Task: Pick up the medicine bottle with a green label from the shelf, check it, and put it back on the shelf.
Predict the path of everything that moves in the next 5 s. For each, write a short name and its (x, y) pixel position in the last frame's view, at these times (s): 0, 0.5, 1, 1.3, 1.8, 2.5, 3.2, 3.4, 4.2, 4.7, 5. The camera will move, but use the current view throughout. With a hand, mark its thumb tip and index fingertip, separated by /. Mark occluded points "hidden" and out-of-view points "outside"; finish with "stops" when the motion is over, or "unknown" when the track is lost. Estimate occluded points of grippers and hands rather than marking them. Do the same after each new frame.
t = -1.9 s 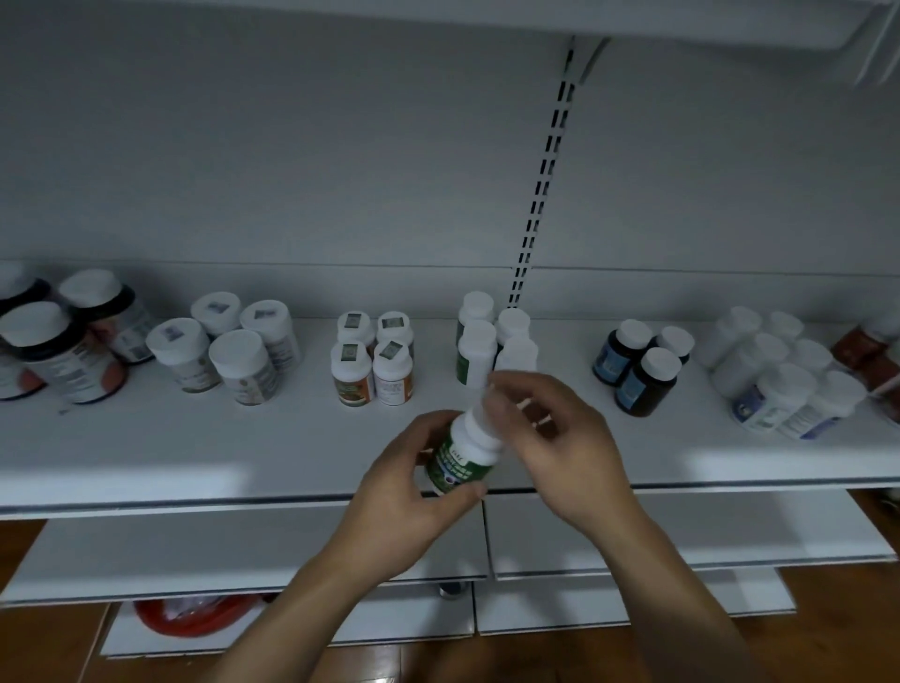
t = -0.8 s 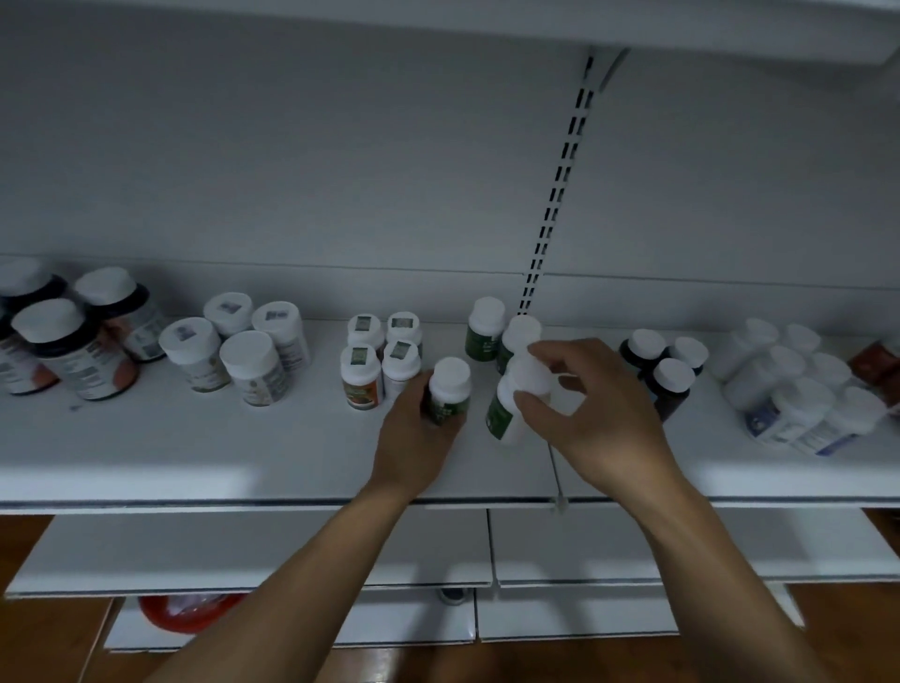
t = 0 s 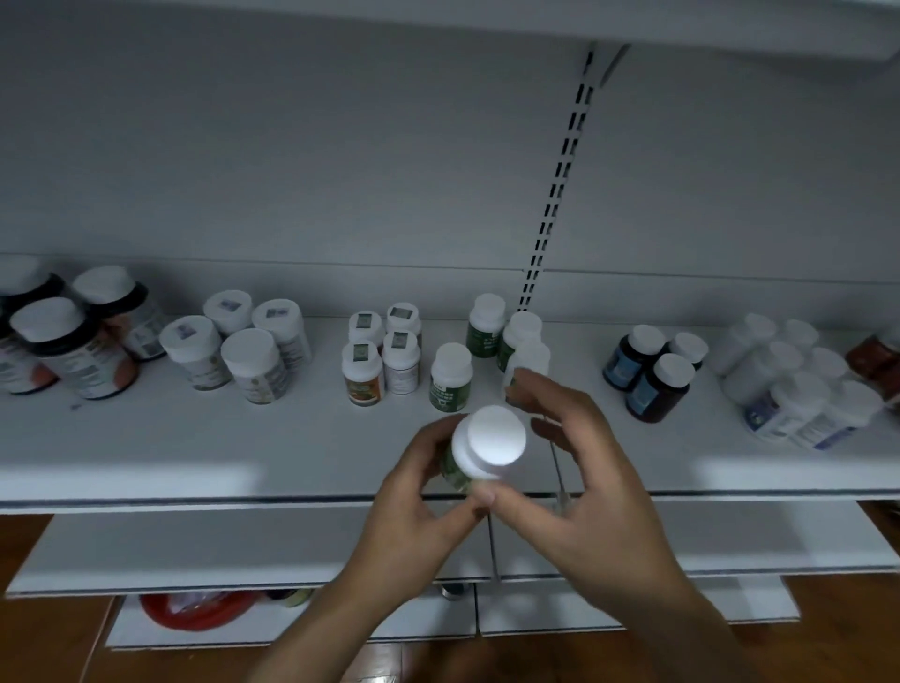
white medicine bottle with green label: (482, 448) (496, 459) (504, 474) (525, 490) (520, 489) (521, 475) (516, 477) (514, 476) (522, 480) (513, 467) (514, 468)
left hand: (501, 491)/(481, 418) (500, 506)/(481, 423) (535, 520)/(509, 412) (555, 539)/(528, 419) (488, 519)/(481, 450) (490, 509)/(484, 437) (486, 498)/(483, 432) (484, 502)/(477, 427) (496, 509)/(490, 430) (482, 485)/(483, 435) (458, 440)/(488, 466)
right hand: (479, 484)/(504, 385) (492, 499)/(502, 421) (517, 461)/(467, 457) (556, 497)/(485, 459) (543, 524)/(555, 444) (537, 506)/(530, 430) (542, 479)/(523, 427) (528, 488)/(529, 436) (538, 482)/(533, 440) (534, 491)/(527, 420) (529, 464)/(522, 419)

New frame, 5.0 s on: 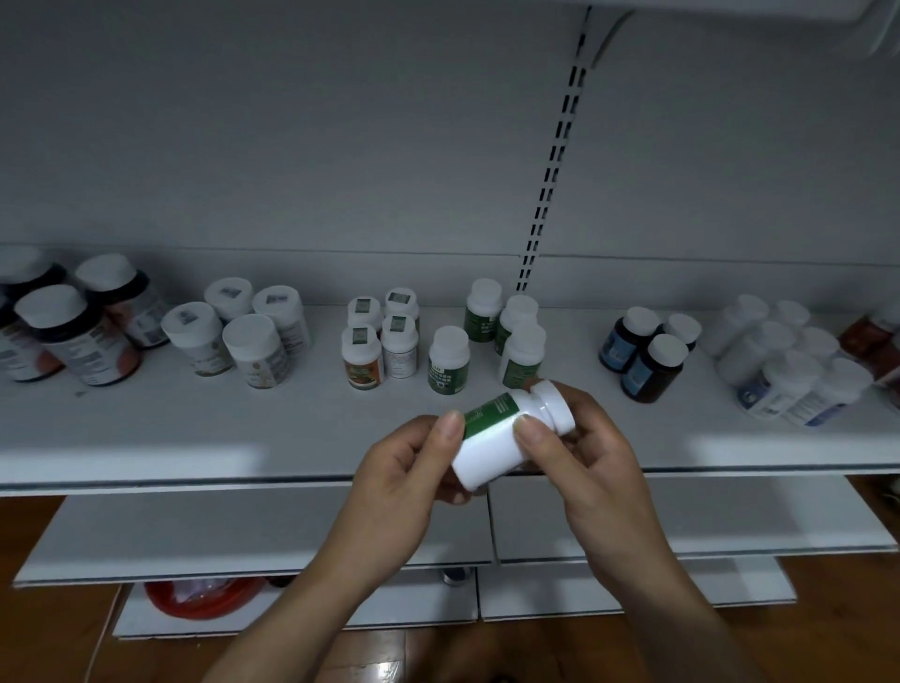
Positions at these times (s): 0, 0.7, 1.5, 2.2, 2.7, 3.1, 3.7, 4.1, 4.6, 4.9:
white medicine bottle with green label: (449, 359) (449, 359) (448, 341) (456, 307) stops
white medicine bottle with green label: (509, 434) (442, 421) (449, 390) (453, 350) stops
white medicine bottle with green label: (482, 310) (482, 310) (488, 282) (481, 422) (472, 454) (492, 454) (533, 459) (522, 452) (508, 462) (511, 458)
left hand: (455, 411)/(485, 437) (471, 441)/(446, 394) (467, 401)/(449, 356) (488, 468)/(455, 388) (497, 490)/(484, 405) (495, 504)/(463, 419) (572, 517)/(537, 386) (500, 485)/(496, 408) (483, 475)/(483, 440) (492, 485)/(491, 423)
right hand: (523, 430)/(518, 391) (480, 357)/(488, 335) (485, 273)/(490, 244) (483, 429)/(482, 375) (446, 498)/(464, 391) (511, 464)/(518, 387) (534, 439)/(467, 423) (550, 435)/(541, 392) (511, 493)/(505, 427) (521, 475)/(515, 418)

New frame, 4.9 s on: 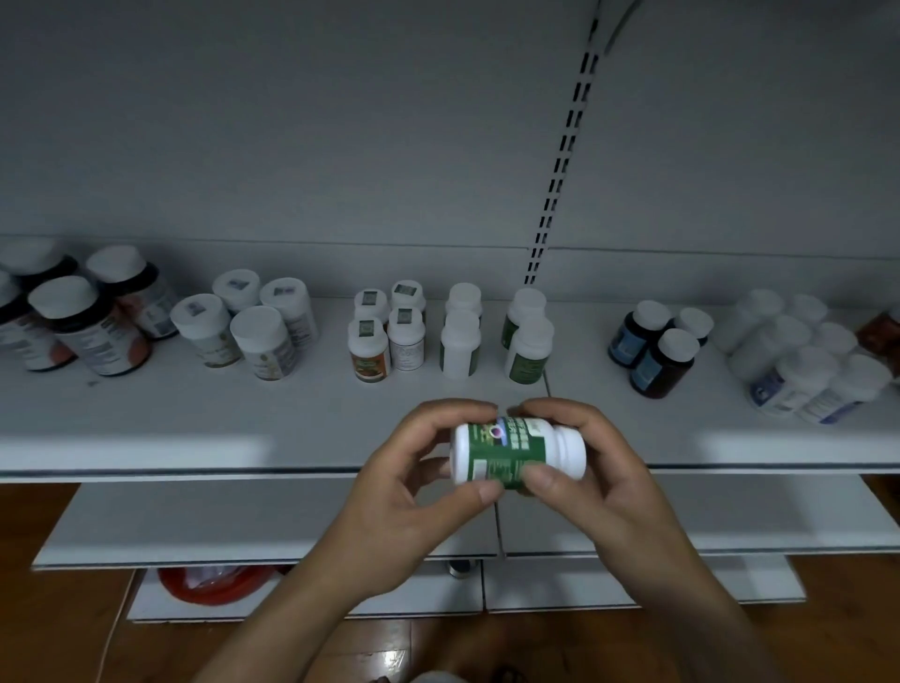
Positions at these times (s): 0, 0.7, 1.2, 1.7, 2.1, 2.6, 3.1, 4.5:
white medicine bottle with green label: (516, 452) (516, 443) (521, 438) (520, 438) (522, 439) (525, 424) (471, 422) (464, 359)
white medicine bottle with green label: (529, 349) (529, 349) (529, 349) (529, 349) (529, 349) (529, 349) (529, 349) (550, 461)
left hand: (497, 479)/(496, 417) (492, 475)/(485, 399) (495, 460)/(482, 403) (498, 469)/(486, 393) (495, 469)/(487, 395) (475, 418)/(511, 434) (493, 453)/(468, 396) (573, 520)/(538, 441)
right hand: (526, 470)/(521, 412) (537, 453)/(531, 410) (531, 471)/(528, 402) (530, 460)/(530, 405) (530, 452)/(533, 398) (527, 430)/(534, 382) (526, 379)/(536, 362) (541, 497)/(555, 433)

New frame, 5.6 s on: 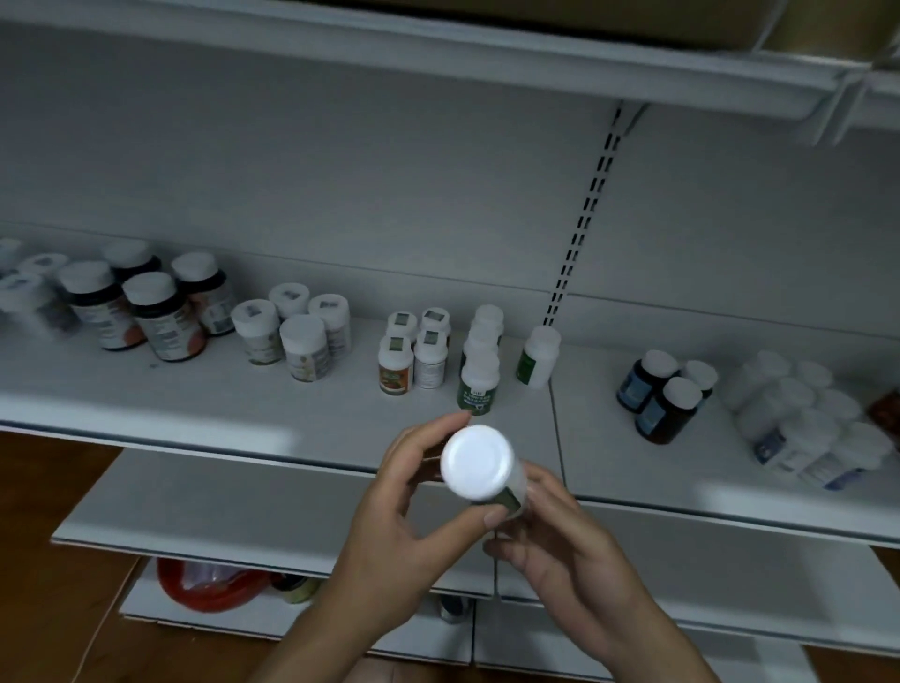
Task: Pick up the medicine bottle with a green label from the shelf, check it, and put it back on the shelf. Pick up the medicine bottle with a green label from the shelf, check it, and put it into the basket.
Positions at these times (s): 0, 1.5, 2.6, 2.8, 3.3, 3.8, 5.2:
white medicine bottle with green label: (484, 469) (586, 465) (582, 435) (572, 444) (580, 466) outside hidden
left hand: (502, 513)/(479, 421) (555, 507)/(541, 421) (552, 447)/(534, 411) (537, 455)/(535, 397) (549, 481)/(556, 432) outside/(866, 629) unknown
right hand: (520, 499)/(482, 466) (580, 484)/(586, 441) (576, 457)/(575, 419) (569, 461)/(565, 443) (593, 491)/(584, 467) outside unknown

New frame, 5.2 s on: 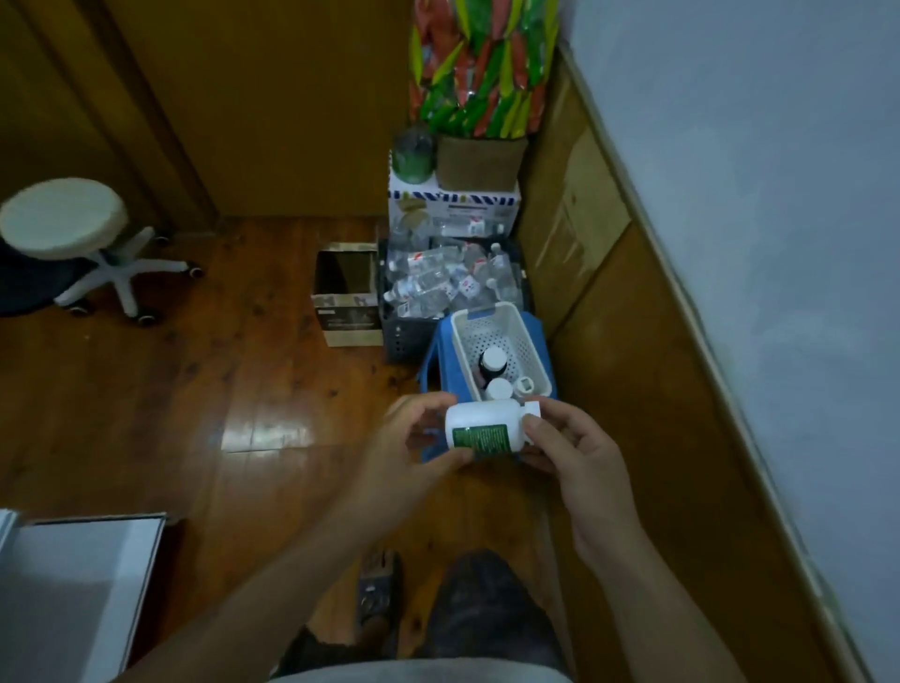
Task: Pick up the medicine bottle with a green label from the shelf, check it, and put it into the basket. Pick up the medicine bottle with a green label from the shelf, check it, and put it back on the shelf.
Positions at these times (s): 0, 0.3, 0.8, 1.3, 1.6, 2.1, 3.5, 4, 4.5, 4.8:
white medicine bottle with green label: (491, 427) (541, 334) (516, 353) (503, 343) hidden hidden hidden hidden hidden hidden
left hand: (466, 449)/(461, 401) (506, 359)/(487, 338) (494, 352)/(474, 344) (452, 369)/(433, 364) (286, 507)/(252, 496) unknown
right hand: (528, 418)/(529, 398) (542, 333)/(551, 320) (517, 358)/(514, 346) (500, 345)/(499, 335) (335, 413)/(333, 394) unknown

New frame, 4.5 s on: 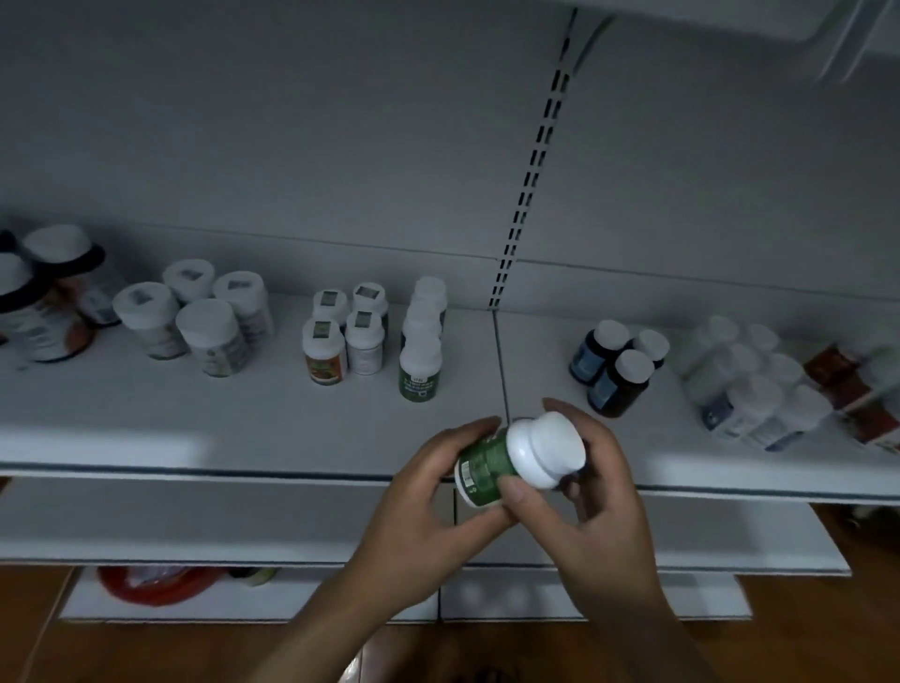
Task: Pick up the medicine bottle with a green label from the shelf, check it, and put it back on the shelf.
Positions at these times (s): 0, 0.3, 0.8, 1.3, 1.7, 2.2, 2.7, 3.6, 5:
white medicine bottle with green label: (517, 459) (543, 437) (622, 443) (577, 435) (600, 437) (595, 425) (589, 414) (605, 422) (561, 438)
left hand: (521, 506)/(504, 422) (534, 487)/(508, 397) (598, 496)/(585, 385) (510, 460)/(506, 398) (530, 468)/(515, 404) (508, 432)/(508, 406) (510, 425)/(509, 396) (523, 460)/(506, 385) (540, 467)/(516, 412)
right hand: (499, 489)/(537, 403) (542, 425)/(501, 421) (573, 412)/(534, 415) (562, 452)/(558, 377) (586, 436)/(569, 390) (575, 437)/(568, 387) (563, 434)/(569, 378) (570, 414)/(558, 393) (572, 411)/(584, 388)

